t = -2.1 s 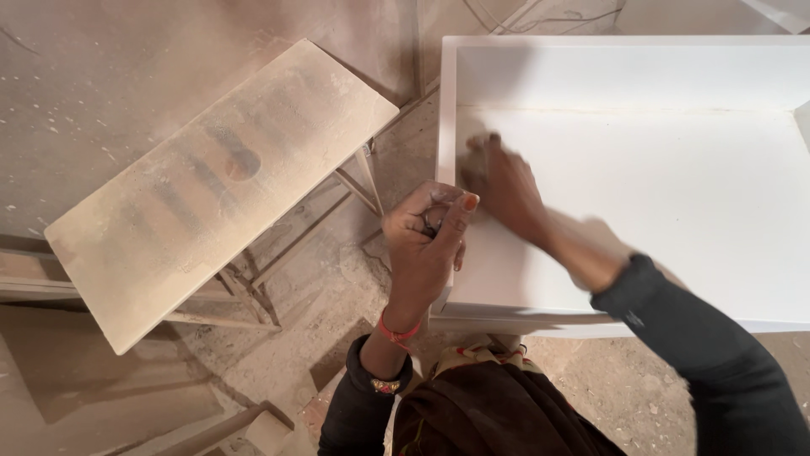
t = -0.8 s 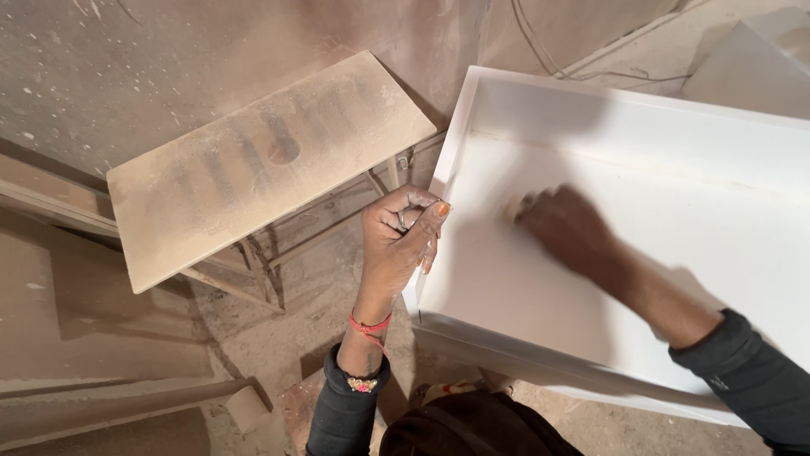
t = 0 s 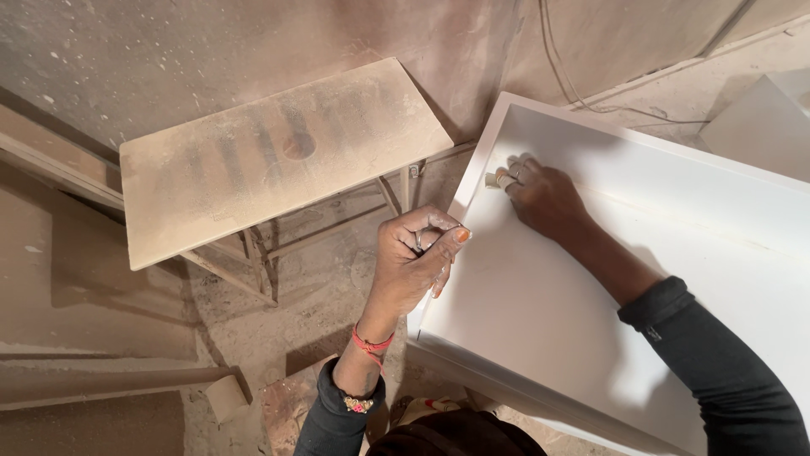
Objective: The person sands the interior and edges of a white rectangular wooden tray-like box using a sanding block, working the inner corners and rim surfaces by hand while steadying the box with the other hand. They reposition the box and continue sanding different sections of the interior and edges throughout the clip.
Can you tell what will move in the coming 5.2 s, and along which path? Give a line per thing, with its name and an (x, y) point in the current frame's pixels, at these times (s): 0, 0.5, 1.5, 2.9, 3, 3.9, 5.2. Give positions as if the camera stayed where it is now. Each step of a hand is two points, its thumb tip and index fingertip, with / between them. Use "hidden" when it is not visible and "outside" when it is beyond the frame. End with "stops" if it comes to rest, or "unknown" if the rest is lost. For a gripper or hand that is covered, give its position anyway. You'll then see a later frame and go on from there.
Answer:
beige folded sandpaper pad: (495, 179) (512, 152) (519, 159) (528, 165) (531, 168) (515, 179) (517, 180)
left hand: (464, 231)/(459, 244) (468, 235)/(466, 247) (479, 235)/(476, 245) (488, 228)/(486, 240) (488, 228)/(486, 240) (486, 225)/(482, 237) (480, 226)/(477, 240)
right hand: (514, 185)/(503, 174) (517, 160)/(529, 161) (521, 159)/(529, 171) (523, 154)/(531, 154) (525, 158)/(535, 161) (512, 158)/(520, 158) (518, 172)/(527, 177)

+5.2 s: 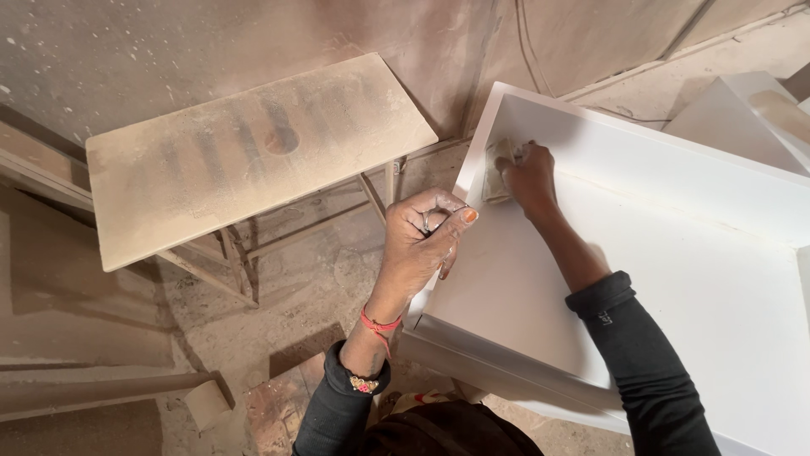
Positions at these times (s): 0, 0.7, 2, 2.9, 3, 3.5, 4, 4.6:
right hand: (501, 163)/(509, 168) (514, 164)/(518, 170) (485, 169)/(494, 172) (503, 170)/(505, 170) (497, 178)/(506, 176) (502, 175)/(499, 185) (491, 182)/(490, 187) (502, 176)/(507, 184)

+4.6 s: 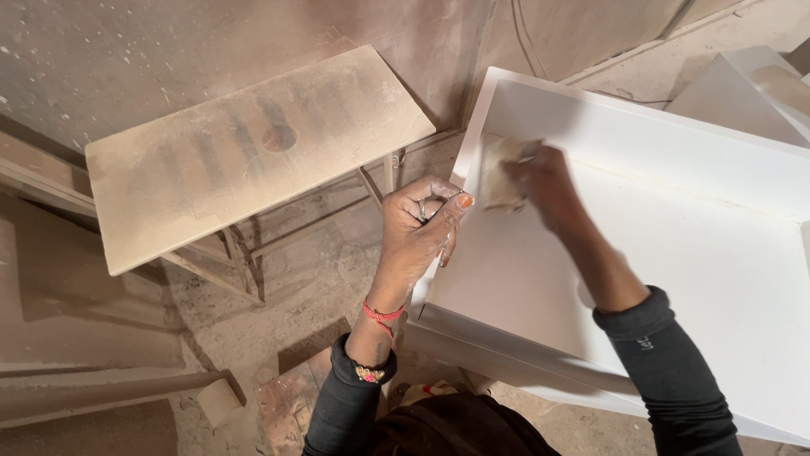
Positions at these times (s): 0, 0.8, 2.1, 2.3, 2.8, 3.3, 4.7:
beige folded sandpaper pad: (501, 174) (492, 129) (501, 123) (497, 132) (489, 141) (505, 147) (503, 151)
right hand: (501, 164)/(506, 171) (505, 139)/(501, 140) (508, 134)/(515, 138) (500, 138)/(509, 133) (488, 123)/(499, 135) (509, 134)/(516, 136) (505, 141)/(513, 144)

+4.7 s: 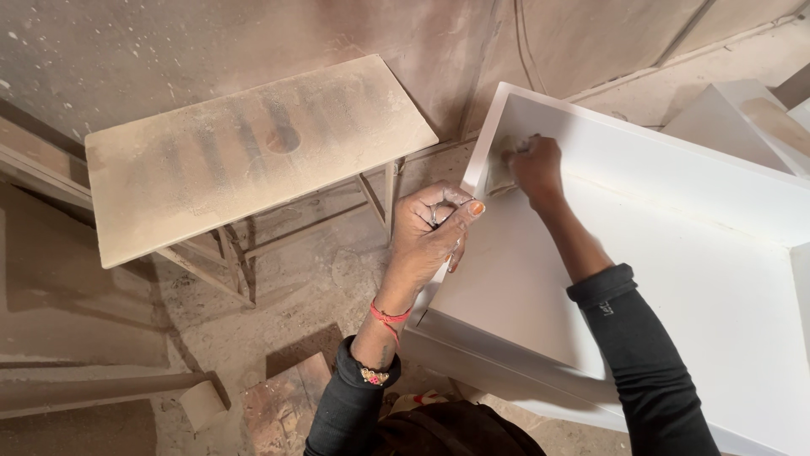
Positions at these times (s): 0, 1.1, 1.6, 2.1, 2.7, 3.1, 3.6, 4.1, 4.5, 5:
beige folded sandpaper pad: (505, 166) (502, 169) (490, 173) (488, 178) (550, 159) (492, 151) (605, 198) (479, 153) (491, 155) (480, 143)
left hand: (479, 203)/(475, 216) (477, 206)/(471, 216) (475, 205)/(470, 215) (476, 204)/(470, 215) (472, 203)/(467, 218) (466, 203)/(463, 216) (461, 209)/(457, 224) (447, 206)/(445, 218) (449, 200)/(446, 210) (452, 200)/(450, 212)
right hand: (507, 156)/(515, 159) (501, 156)/(503, 158) (486, 158)/(488, 166) (485, 166)/(484, 175) (555, 164)/(560, 166) (503, 158)/(490, 155) (626, 208)/(605, 197) (495, 158)/(483, 154) (511, 162)/(490, 158) (504, 154)/(485, 150)

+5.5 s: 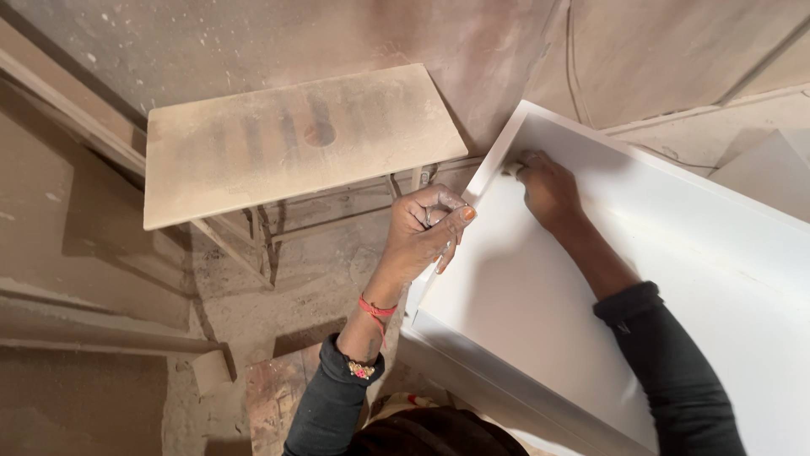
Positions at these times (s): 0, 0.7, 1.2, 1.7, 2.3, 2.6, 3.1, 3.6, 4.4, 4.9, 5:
beige folded sandpaper pad: (513, 168) (514, 166) (512, 170) (511, 182) (520, 166) (501, 188) (518, 176) (491, 224) (521, 163) (549, 230) (549, 230)
right hand: (532, 175)/(513, 170) (526, 173)/(519, 165) (517, 169)/(513, 164) (511, 195)/(499, 187) (524, 171)/(517, 165) (504, 202)/(497, 185) (538, 189)/(525, 178) (509, 238)/(486, 226) (517, 187)/(526, 167) (503, 216)/(513, 208) (509, 223)/(517, 198)

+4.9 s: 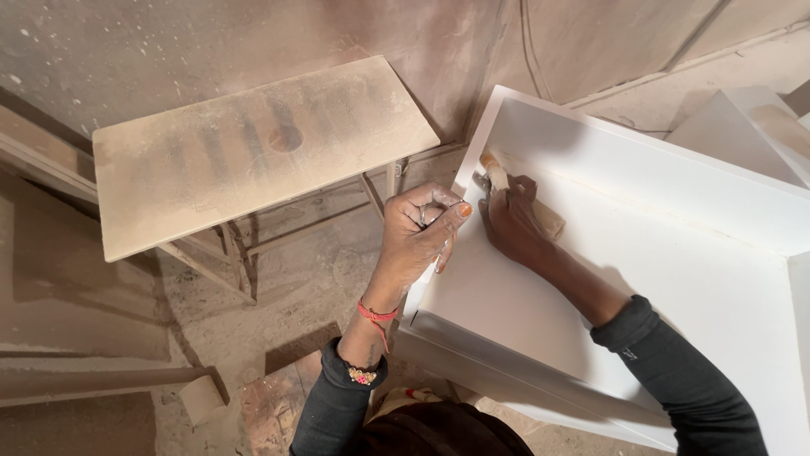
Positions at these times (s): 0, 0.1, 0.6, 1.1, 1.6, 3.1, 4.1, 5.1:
beige folded sandpaper pad: (534, 210) (534, 210) (534, 210) (534, 210) (534, 210) (523, 214) (521, 288) (499, 174)
left hand: (467, 205)/(461, 219) (466, 206)/(462, 219) (468, 205)/(462, 216) (466, 203)/(460, 215) (460, 203)/(454, 215) (380, 219)/(368, 180) (446, 296)/(436, 260) (449, 271)/(443, 250)
right hand: (483, 202)/(492, 193) (490, 209)/(495, 183) (488, 184)/(495, 152) (485, 225)/(488, 200) (468, 208)/(477, 198) (492, 255)/(508, 253) (503, 282)/(507, 290) (510, 193)/(500, 188)

